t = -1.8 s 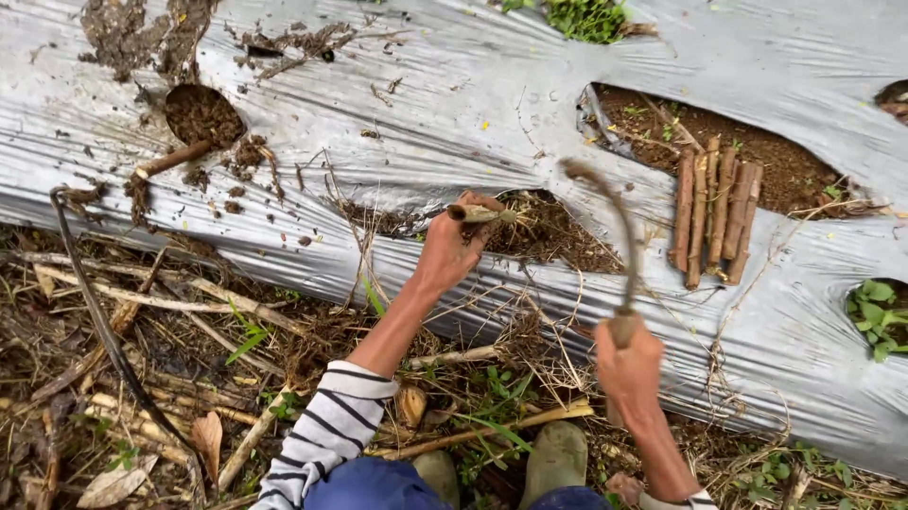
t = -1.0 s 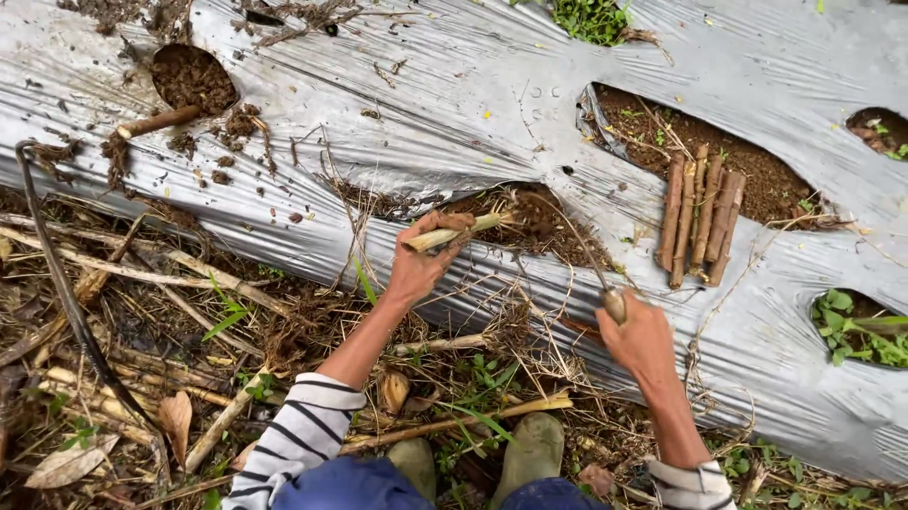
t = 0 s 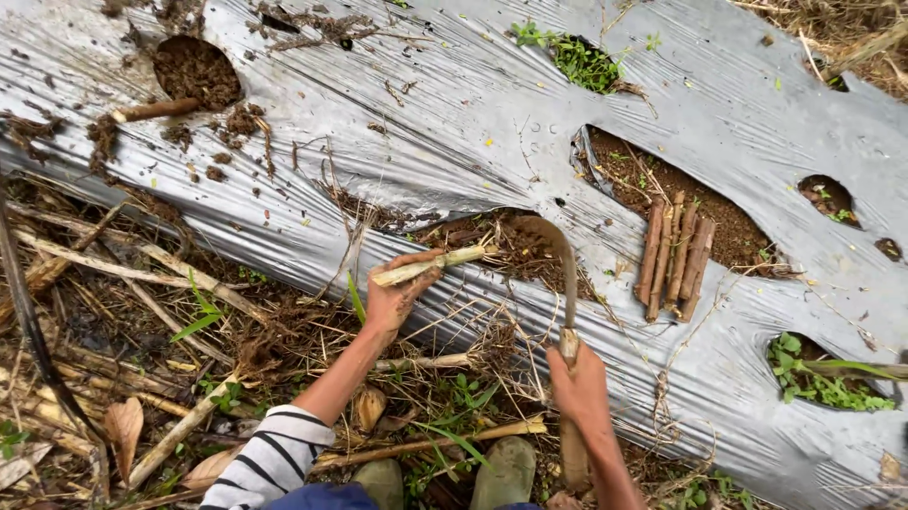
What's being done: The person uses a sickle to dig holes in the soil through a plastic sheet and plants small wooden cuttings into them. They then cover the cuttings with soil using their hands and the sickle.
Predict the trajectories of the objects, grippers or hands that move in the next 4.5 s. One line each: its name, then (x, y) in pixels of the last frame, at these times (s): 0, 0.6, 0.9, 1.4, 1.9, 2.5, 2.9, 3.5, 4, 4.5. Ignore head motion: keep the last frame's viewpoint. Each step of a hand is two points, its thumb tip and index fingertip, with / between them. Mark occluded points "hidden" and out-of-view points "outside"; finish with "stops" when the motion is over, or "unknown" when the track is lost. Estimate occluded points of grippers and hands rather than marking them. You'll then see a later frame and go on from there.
curved sickle with wooden handle: (570, 320) (596, 330) (584, 335) (612, 335) (579, 332) (635, 333) (638, 324) (541, 328) (587, 330) (537, 333)
pale dry stalk stub with roots: (434, 265) (453, 258) (467, 269) (462, 280) (456, 285) (455, 290) (458, 286) (455, 285) (451, 291) (451, 298)
left hand: (438, 279)/(434, 260) (440, 267)/(444, 248) (460, 276)/(455, 276) (455, 294)/(455, 291) (462, 303)/(455, 296) (457, 304)/(457, 308) (462, 298)/(463, 307) (459, 295)/(460, 312) (454, 297)/(458, 315) (461, 314)/(459, 302)
right hand: (550, 353)/(554, 363) (572, 362)/(574, 374) (558, 367)/(566, 376) (571, 352)/(572, 357) (549, 349)/(547, 356) (593, 353)/(591, 366) (591, 336)/(583, 347) (524, 362)/(526, 365) (556, 356)/(555, 355) (516, 350)/(511, 366)

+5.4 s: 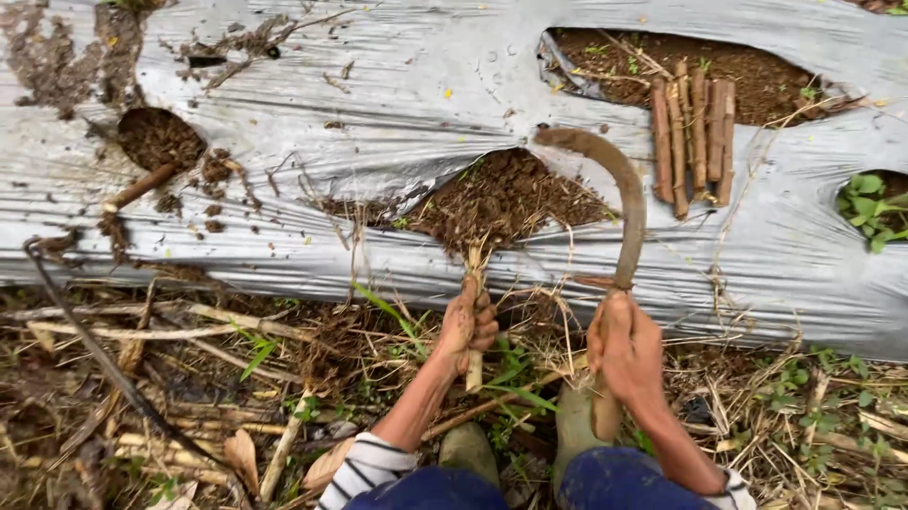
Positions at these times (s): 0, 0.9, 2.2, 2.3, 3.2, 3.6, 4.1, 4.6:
curved sickle with wooden handle: (624, 276) (610, 312) (662, 291) (664, 298) (611, 262) (607, 251) (606, 232) (584, 262)
pale dry stalk stub with roots: (474, 305) (469, 276) (511, 343) (515, 347) (479, 390) stops
left hand: (472, 281)/(478, 307) (466, 241)/(495, 263) (530, 356)/(546, 335) (543, 359)/(551, 336) (523, 248)/(533, 232) (529, 237)/(550, 227) (456, 246)/(459, 248) (435, 302)/(428, 293)
right hand: (613, 300)/(594, 323) (601, 341)/(590, 350) (661, 311)/(640, 347) (661, 317)/(638, 354) (609, 278)/(611, 305) (615, 260)/(610, 296) (607, 250)/(613, 286) (583, 276)/(586, 309)

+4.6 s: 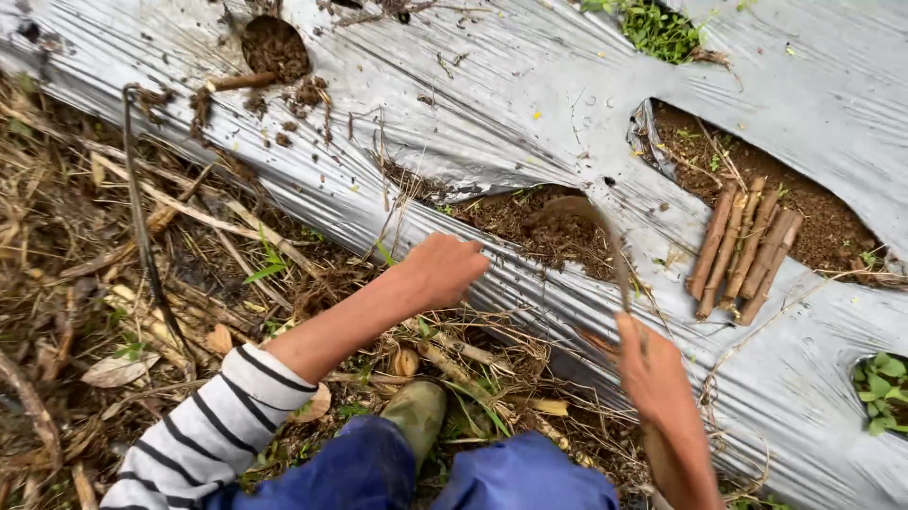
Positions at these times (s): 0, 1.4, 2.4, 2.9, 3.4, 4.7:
curved sickle with wooden handle: (626, 305) (636, 326) (598, 327) (589, 306) (598, 315) (581, 297)
left hand: (465, 283)/(462, 272) (518, 261)/(538, 251) (487, 271)/(496, 257) (486, 270)/(492, 261) (488, 291)/(499, 260) (465, 290)/(506, 238)
right hand: (620, 317)/(607, 350) (624, 342)/(603, 369) (588, 343)/(579, 376) (579, 315)/(581, 328) (588, 329)/(589, 366) (574, 311)/(569, 347)

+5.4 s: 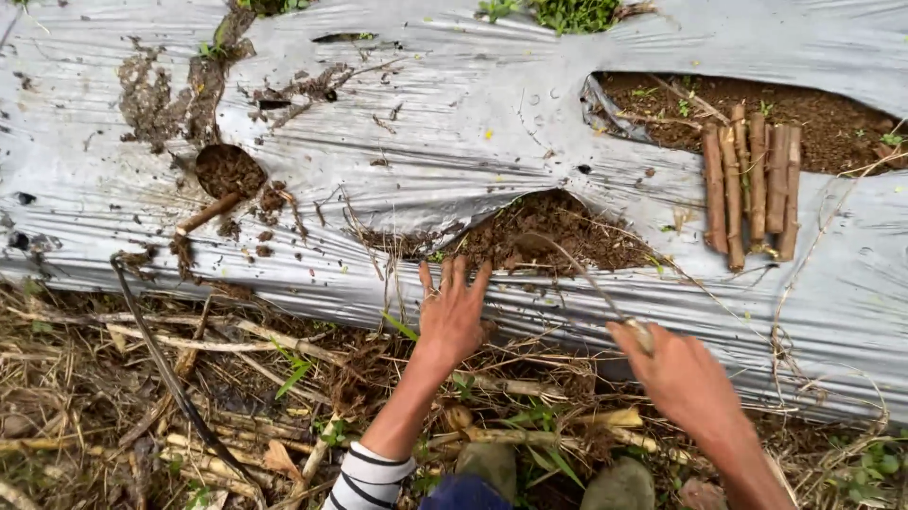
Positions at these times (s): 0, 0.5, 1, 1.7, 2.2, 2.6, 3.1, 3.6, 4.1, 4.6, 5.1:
curved sickle with wooden handle: (623, 317) (631, 303) (590, 312) (605, 327) (654, 308) (626, 301) (651, 318) (641, 308) (648, 316) (628, 304) (621, 326)
left hand: (455, 322)/(483, 263) (465, 310)/(476, 261) (458, 314)/(477, 263) (460, 295)/(473, 267) (473, 300)/(481, 302) (484, 303)/(489, 308) (483, 302)/(499, 294) (490, 299)/(502, 293) (487, 294)/(497, 294) (491, 293)/(500, 287) (478, 299)/(496, 277)
right hand: (617, 339)/(640, 367) (624, 326)/(640, 328) (584, 332)/(597, 352) (602, 347)/(611, 378) (645, 327)/(646, 362) (621, 315)/(614, 346) (647, 334)/(654, 378) (633, 323)/(629, 359) (629, 341)/(643, 380) (621, 329)/(617, 359) (616, 341)/(612, 370)

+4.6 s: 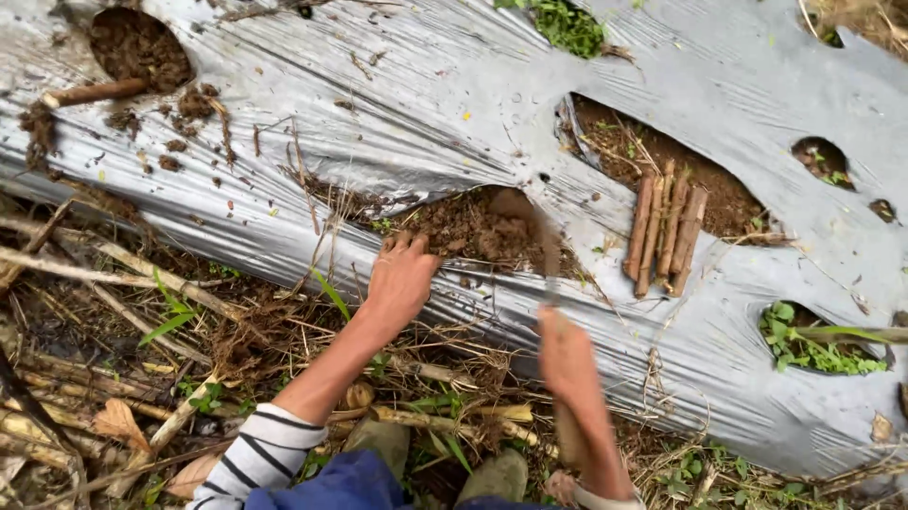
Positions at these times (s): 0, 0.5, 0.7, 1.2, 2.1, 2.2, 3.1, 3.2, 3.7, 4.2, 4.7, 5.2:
curved sickle with wooden handle: (550, 297) (536, 317) (609, 311) (613, 298) (583, 252) (593, 251) (600, 273) (599, 282) (582, 323) (528, 321) (559, 317) (534, 303)
handful of brown soil: hidden hidden hidden (511, 236) (493, 240) (489, 231) (499, 129) (480, 116) (481, 108) stops
left hand: (424, 265)/(433, 261) (411, 268)/(432, 251) (460, 260)/(482, 240) (515, 241)/(535, 235) (497, 252)/(500, 228) (492, 248)/(497, 224) (513, 137)/(513, 125) (502, 134)/(499, 116) (467, 213)/(462, 185) (435, 274)/(446, 259) (434, 273)/(442, 257) (430, 272)/(436, 261)
right hand: (543, 318)/(528, 345) (530, 329)/(520, 355) (593, 326)/(583, 356) (598, 313)/(591, 343) (567, 289)/(565, 285) (579, 287)/(574, 284) (582, 316)/(581, 298) (587, 322)/(582, 304) (582, 346)/(568, 344) (534, 338)/(530, 355) (564, 336)/(552, 339) (536, 318)/(526, 329)

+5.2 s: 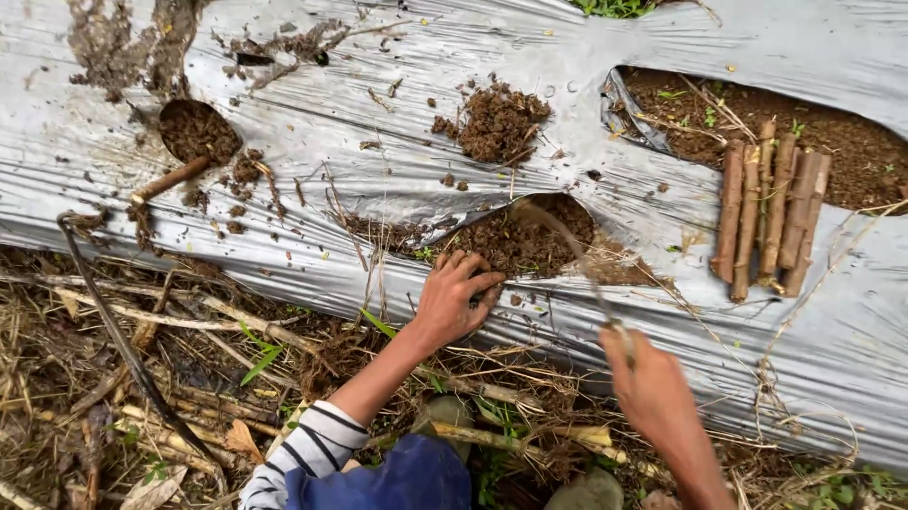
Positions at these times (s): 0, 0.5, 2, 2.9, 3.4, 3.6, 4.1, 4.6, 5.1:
curved sickle with wooden handle: (611, 317) (629, 330) (650, 315) (631, 330) (633, 337) (602, 337) (651, 328) (612, 317) (647, 332)
right hand: (610, 337)/(605, 345) (626, 354)/(616, 367) (642, 335)/(631, 352) (626, 349)/(622, 386) (628, 365)/(620, 381) (599, 356)/(606, 350) (645, 353)/(639, 359) (603, 338)/(599, 363) (641, 360)/(627, 360)

